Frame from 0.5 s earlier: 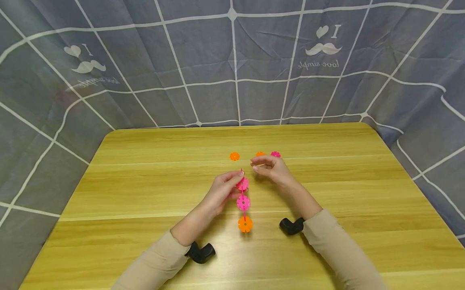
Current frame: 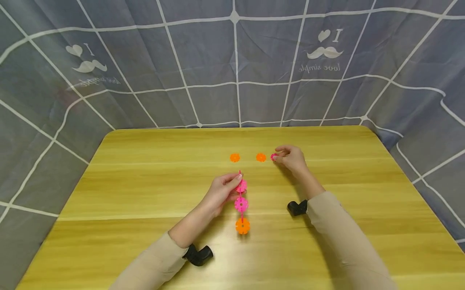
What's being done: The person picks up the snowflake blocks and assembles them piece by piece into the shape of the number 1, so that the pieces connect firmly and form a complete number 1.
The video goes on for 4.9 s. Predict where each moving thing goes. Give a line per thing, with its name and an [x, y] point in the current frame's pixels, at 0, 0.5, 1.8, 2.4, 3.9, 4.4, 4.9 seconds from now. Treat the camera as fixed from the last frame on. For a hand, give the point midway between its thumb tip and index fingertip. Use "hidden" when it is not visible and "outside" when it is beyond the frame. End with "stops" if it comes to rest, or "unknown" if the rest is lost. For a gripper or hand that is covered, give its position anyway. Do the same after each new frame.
pink snowflake block: [275, 156] [275, 157] [249, 167] [249, 174] [244, 176] stops
right hand: [272, 155] [272, 159] [246, 165] [246, 170] [244, 174] [257, 165] [260, 157]

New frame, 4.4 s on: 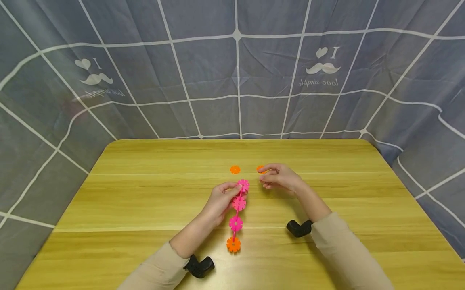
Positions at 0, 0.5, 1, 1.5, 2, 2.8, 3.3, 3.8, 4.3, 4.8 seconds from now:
orange snowflake block: [261, 168] [261, 170] [261, 172] [259, 175] [252, 175] [247, 176] [244, 174] [246, 175] [248, 175] [250, 176]
right hand: [258, 175] [261, 167] [259, 174] [255, 173] [249, 172] [244, 174] [241, 170] [240, 171] [241, 174] [245, 173]

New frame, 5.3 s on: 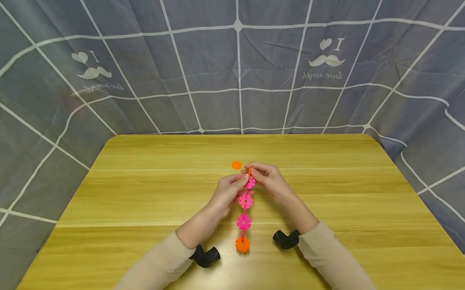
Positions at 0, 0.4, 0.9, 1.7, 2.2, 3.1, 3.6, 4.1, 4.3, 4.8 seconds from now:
chain of pink and orange snowflake blocks: [245, 211] [243, 212] [241, 213] [234, 212] [231, 212] [230, 213] [232, 212] [231, 214] [231, 214] [244, 215]
pink snowflake block: [250, 182] [248, 183] [244, 184] [237, 184] [235, 184] [235, 185] [236, 185] [237, 186] [239, 187] [243, 188]
orange snowflake block: [250, 172] [247, 172] [243, 173] [237, 173] [234, 172] [235, 174] [236, 173] [237, 175] [239, 177] [241, 177]
left hand: [247, 177] [246, 176] [244, 176] [235, 176] [233, 176] [233, 178] [234, 177] [235, 178] [237, 178] [242, 180]
right hand: [244, 169] [241, 169] [239, 171] [236, 161] [234, 164] stops

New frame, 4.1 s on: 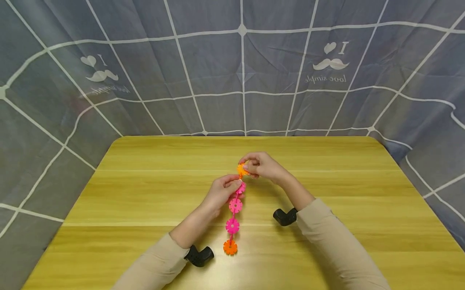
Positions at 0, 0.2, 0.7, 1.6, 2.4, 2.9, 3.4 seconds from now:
chain of pink and orange snowflake blocks: [234, 215] [234, 215] [247, 216] [241, 214] [240, 205] [236, 193] [235, 187]
pink snowflake block: [240, 188] [242, 189] [246, 189] [246, 189] [243, 179] [233, 171] [233, 166]
orange snowflake block: [240, 177] [242, 178] [245, 179] [247, 179] [243, 172] [231, 162] [232, 157]
orange snowflake block: [243, 169] [244, 170] [244, 170] [247, 171] [244, 164] [230, 155] [231, 150]
left hand: [239, 180] [240, 180] [245, 182] [247, 180] [239, 169] [229, 161] [229, 156]
right hand: [239, 166] [240, 166] [241, 167] [243, 167] [243, 162] [238, 195] [234, 194]

